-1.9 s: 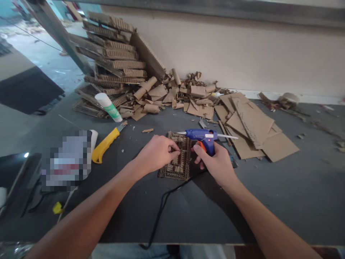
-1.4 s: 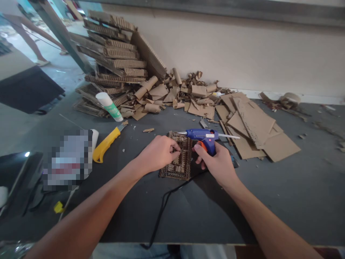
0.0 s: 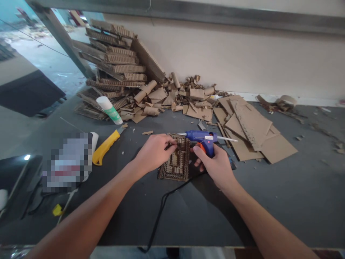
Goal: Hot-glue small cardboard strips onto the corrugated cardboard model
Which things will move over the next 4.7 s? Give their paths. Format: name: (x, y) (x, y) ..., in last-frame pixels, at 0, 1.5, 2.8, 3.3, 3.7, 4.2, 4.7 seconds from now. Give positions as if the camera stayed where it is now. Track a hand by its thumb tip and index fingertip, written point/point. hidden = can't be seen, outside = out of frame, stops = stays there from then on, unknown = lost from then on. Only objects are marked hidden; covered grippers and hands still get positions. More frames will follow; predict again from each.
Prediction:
blue hot glue gun: (204, 139) (217, 134) (194, 125) (191, 126) stops
right hand: (194, 146)/(196, 149) (208, 142)/(219, 148) (201, 130)/(206, 128) (203, 130)/(203, 127) (205, 129)/(201, 129) (210, 130)/(199, 127) (207, 129)/(200, 128)

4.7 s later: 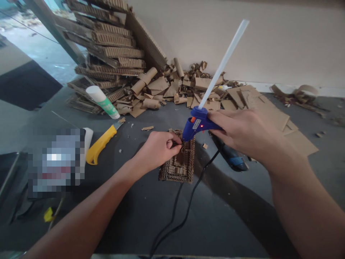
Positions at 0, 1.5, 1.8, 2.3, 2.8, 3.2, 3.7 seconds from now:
blue hot glue gun: (197, 123) (209, 116) (215, 116) (226, 132) (233, 128) (234, 129) (205, 141)
right hand: (217, 124)/(208, 124) (216, 126)/(226, 123) (217, 129)/(233, 129) (223, 142)/(236, 147) (226, 136)/(236, 141) (225, 137)/(228, 138) (199, 150)/(199, 150)

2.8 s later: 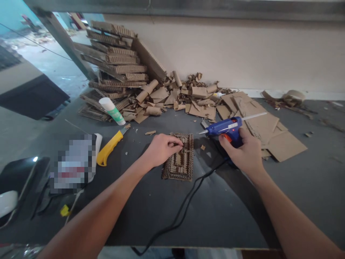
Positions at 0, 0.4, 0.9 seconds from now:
blue hot glue gun: (226, 129) (227, 131) (202, 142)
right hand: (221, 137)/(230, 141) (220, 137)/(223, 139) (197, 150)/(197, 151)

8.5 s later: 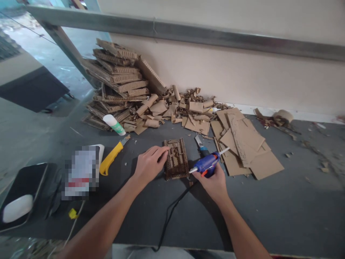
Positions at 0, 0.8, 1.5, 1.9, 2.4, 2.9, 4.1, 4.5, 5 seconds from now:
blue hot glue gun: (207, 164) (208, 157) (194, 145) (190, 147) (188, 147) (189, 148) (186, 151) (207, 150) (210, 149)
right hand: (193, 171)/(202, 167) (203, 162)/(210, 162) (199, 151)/(204, 148) (197, 152)/(200, 148) (197, 152)/(197, 146) (199, 152)/(196, 143) (203, 152)/(193, 144) (207, 156)/(213, 153) (201, 159)/(211, 157)

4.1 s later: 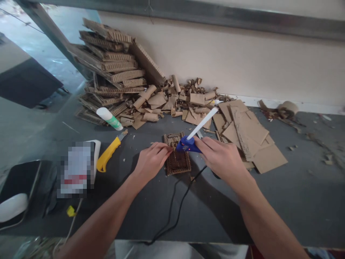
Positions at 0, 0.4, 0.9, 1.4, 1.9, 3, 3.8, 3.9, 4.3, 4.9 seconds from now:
blue hot glue gun: (187, 145) (208, 144) (212, 143) (215, 147) (203, 152) (198, 154) (204, 151) (205, 152) (206, 154) (213, 148)
small cardboard strip: hidden hidden hidden hidden (182, 162) (182, 162) (183, 160) (184, 160) (184, 161) (169, 152)
left hand: (169, 151)/(171, 150) (171, 151)/(173, 151) (169, 146)/(167, 144) (174, 153)/(171, 146) (180, 162)/(176, 159) (182, 161)/(179, 162) (184, 165)/(184, 163) (183, 164)/(183, 163) (184, 164)/(184, 163) (171, 150)/(168, 153)
right hand: (205, 146)/(194, 138) (209, 151)/(215, 147) (203, 154)/(213, 152) (196, 156)/(202, 155) (185, 164)/(189, 161) (181, 167)/(187, 161) (186, 161)/(192, 159) (185, 161)/(192, 160) (184, 165)/(190, 161) (196, 154)/(199, 154)

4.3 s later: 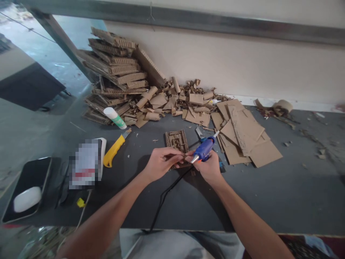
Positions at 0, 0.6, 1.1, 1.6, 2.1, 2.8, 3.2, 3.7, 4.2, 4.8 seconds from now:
blue hot glue gun: (204, 149) (211, 143) (203, 142) (195, 148) (194, 148) (194, 151) (212, 139) (213, 140) (213, 141) (215, 139)
small cardboard strip: (184, 155) (170, 147) (172, 146) (171, 144) (173, 146) (174, 147) (175, 147) hidden hidden hidden
left hand: (184, 156)/(185, 157) (172, 146)/(170, 148) (172, 145)/(171, 145) (171, 145)/(171, 145) (171, 147)/(173, 146) (171, 147)/(174, 147) (173, 148)/(175, 147) (177, 150)/(180, 149) (179, 146)/(180, 148) (174, 151)/(180, 155)
right hand: (185, 159)/(190, 156) (195, 149)/(198, 149) (198, 151)/(206, 154) (203, 153)/(203, 146) (202, 153)/(200, 144) (205, 155)/(200, 146) (208, 145)/(215, 147) stops

